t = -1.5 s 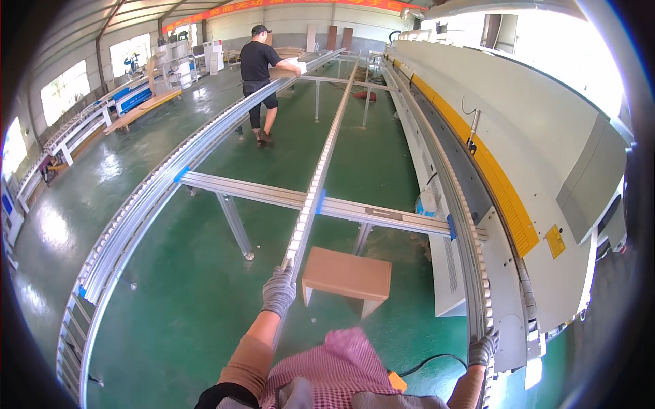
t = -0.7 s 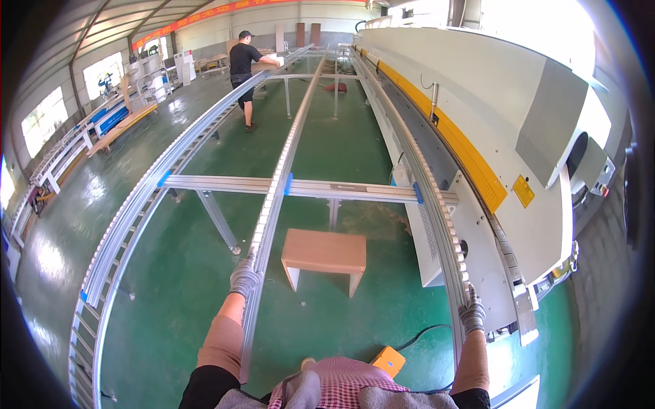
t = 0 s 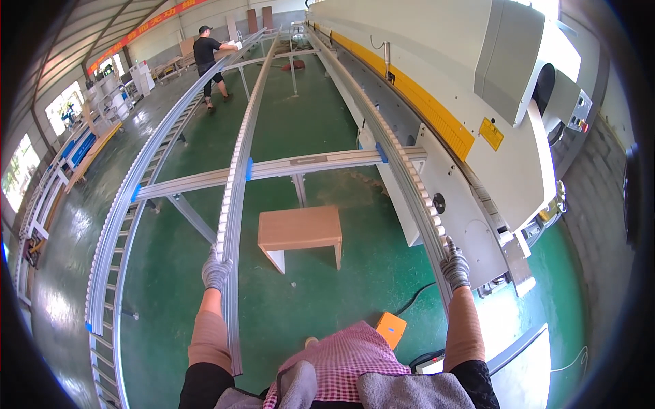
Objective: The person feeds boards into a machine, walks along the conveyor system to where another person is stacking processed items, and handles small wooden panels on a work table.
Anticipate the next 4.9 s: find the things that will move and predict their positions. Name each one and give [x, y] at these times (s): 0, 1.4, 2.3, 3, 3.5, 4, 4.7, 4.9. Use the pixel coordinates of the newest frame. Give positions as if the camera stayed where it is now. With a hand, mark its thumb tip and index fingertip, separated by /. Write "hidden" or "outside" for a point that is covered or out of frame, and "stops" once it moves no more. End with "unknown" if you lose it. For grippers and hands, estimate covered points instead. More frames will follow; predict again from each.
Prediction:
right hand: [446, 263]/[451, 237] [446, 261]/[448, 237] [444, 256]/[449, 237] [444, 253]/[449, 237] [442, 249]/[447, 233] [436, 253]/[447, 232] [448, 296]/[456, 267] [450, 283]/[457, 260]

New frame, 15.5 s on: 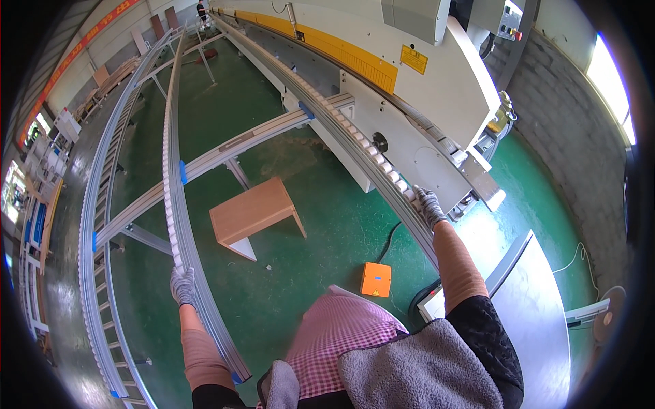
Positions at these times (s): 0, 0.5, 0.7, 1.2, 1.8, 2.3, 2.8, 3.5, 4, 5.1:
left hand: [191, 269]/[175, 267] [191, 269]/[176, 267] [191, 269]/[176, 267] [191, 269]/[176, 267] [192, 270]/[177, 268] [192, 268]/[177, 266] [191, 271]/[180, 273] [201, 300]/[183, 301] stops
right hand: [414, 190]/[409, 194] [414, 188]/[409, 195] [413, 189]/[409, 195] [412, 192]/[409, 194] [412, 188]/[409, 192] [414, 193]/[409, 193] [411, 191]/[407, 194] [413, 194]/[408, 190] [417, 204]/[413, 193] [420, 200]/[416, 193]

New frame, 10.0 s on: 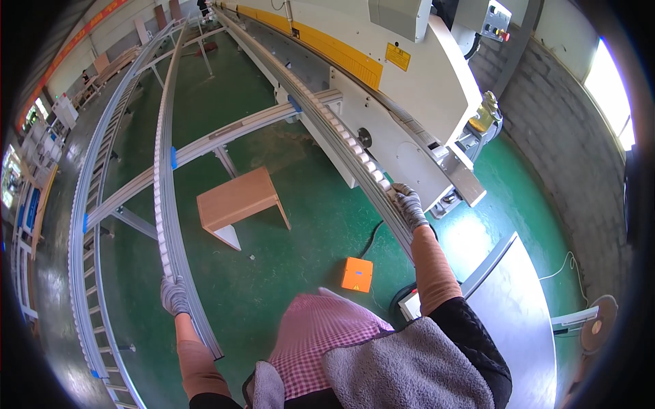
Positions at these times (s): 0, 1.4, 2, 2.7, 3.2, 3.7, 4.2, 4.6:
right hand: [395, 192]/[392, 188] [390, 195]/[396, 184] [401, 223]/[407, 195] [400, 225]/[403, 196] [395, 219]/[398, 191] [402, 233]/[401, 202] [396, 219]/[394, 194] [398, 221]/[394, 194]

